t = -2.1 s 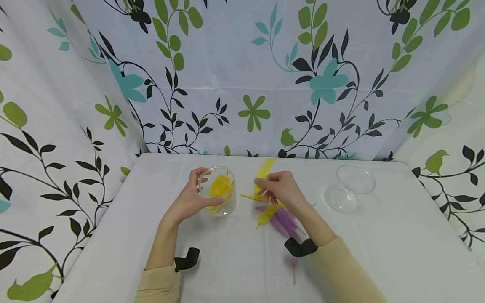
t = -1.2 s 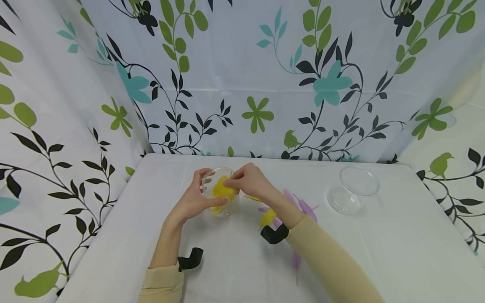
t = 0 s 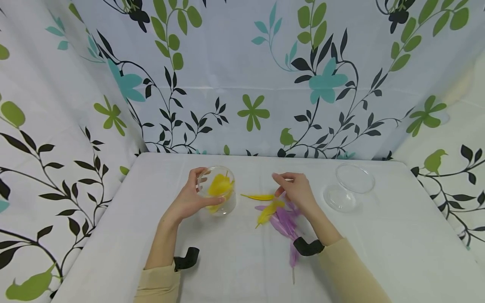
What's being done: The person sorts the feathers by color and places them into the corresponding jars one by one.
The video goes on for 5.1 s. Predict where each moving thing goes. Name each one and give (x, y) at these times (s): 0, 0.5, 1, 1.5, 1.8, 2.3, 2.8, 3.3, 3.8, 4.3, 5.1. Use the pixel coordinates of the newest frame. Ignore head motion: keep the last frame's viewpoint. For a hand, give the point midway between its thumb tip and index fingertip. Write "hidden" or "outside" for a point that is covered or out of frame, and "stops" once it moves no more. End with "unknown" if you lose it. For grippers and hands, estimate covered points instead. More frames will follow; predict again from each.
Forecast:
narrow yellow feather: (259, 197) (259, 197) (260, 197) (260, 197) (262, 195) (266, 184) (258, 169) (230, 176) (217, 183) (218, 185) hidden
right hand: (269, 177) (273, 190) (267, 194) (267, 193) (270, 191) (274, 180) (267, 166) (239, 170) (217, 183) (219, 179) (275, 188)

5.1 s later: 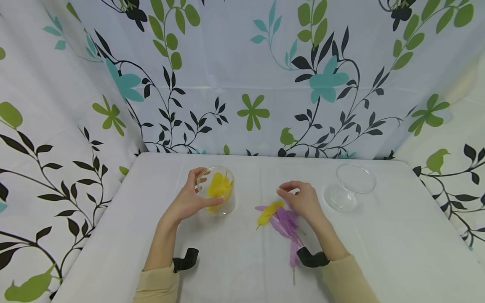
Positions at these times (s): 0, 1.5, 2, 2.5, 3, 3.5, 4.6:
broad yellow feather: (268, 213) (265, 217) (262, 207) (266, 200) (268, 182) (257, 172) (216, 187)
right hand: (275, 188) (270, 207) (273, 205) (275, 197) (275, 189) (265, 178) (226, 189)

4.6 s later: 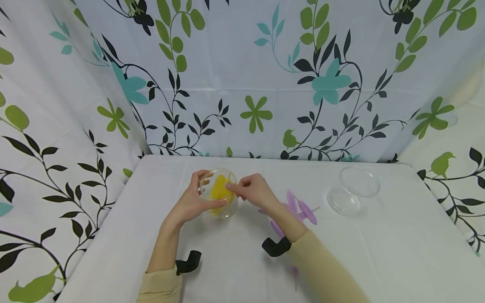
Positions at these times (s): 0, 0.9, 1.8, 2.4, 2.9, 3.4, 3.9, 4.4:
empty-at-first flared clear jar: (353, 191) (353, 191) (353, 191) (350, 191) (350, 201) stops
left hand: (214, 186) (214, 185) (214, 185) (210, 180) (241, 182) (267, 202) (264, 213) (265, 216)
right hand: (229, 191) (287, 189) (366, 177) (353, 186) (351, 197) stops

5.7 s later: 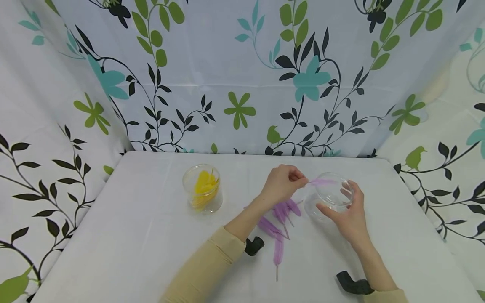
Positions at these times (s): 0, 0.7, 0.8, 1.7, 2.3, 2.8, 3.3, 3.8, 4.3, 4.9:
purple feather: (324, 182) (323, 199) (323, 199) hidden hidden hidden hidden hidden hidden hidden
purple feather: (247, 208) (247, 208) (247, 208) (258, 208) (260, 208) (261, 207) (272, 188) (310, 180) (326, 190) (318, 199)
left hand: (301, 182) (309, 186) (300, 183) (246, 202) (247, 209) (248, 204) (258, 186) (295, 178) (313, 185) (309, 187)

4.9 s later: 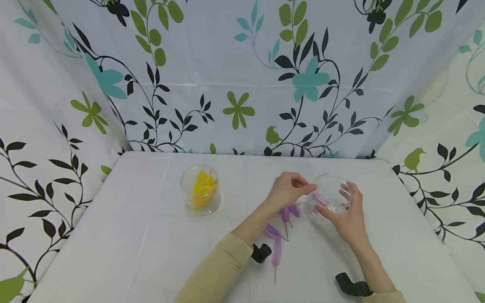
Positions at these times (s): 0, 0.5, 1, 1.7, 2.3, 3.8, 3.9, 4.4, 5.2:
purple feather: (273, 230) (273, 230) (273, 230) (265, 224) (268, 225) (297, 175) (302, 175) (325, 184) (318, 199)
left hand: (308, 187) (269, 193) (256, 203) (252, 213) (252, 217) (278, 169) (285, 169) (308, 176) (301, 182)

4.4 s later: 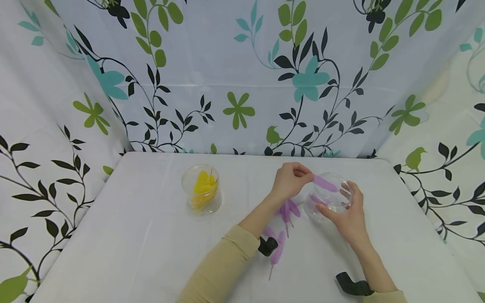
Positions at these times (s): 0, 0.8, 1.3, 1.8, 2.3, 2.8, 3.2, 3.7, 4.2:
purple feather: (324, 183) (318, 198) (318, 198) (318, 198) (318, 198) (318, 198) (318, 198) (318, 198) hidden
purple feather: (268, 232) (268, 232) (268, 232) (268, 232) (267, 231) (269, 226) (270, 210) (294, 181) (322, 186)
left hand: (308, 176) (301, 182) (264, 193) (257, 213) (256, 223) (254, 221) (256, 206) (278, 182) (307, 187)

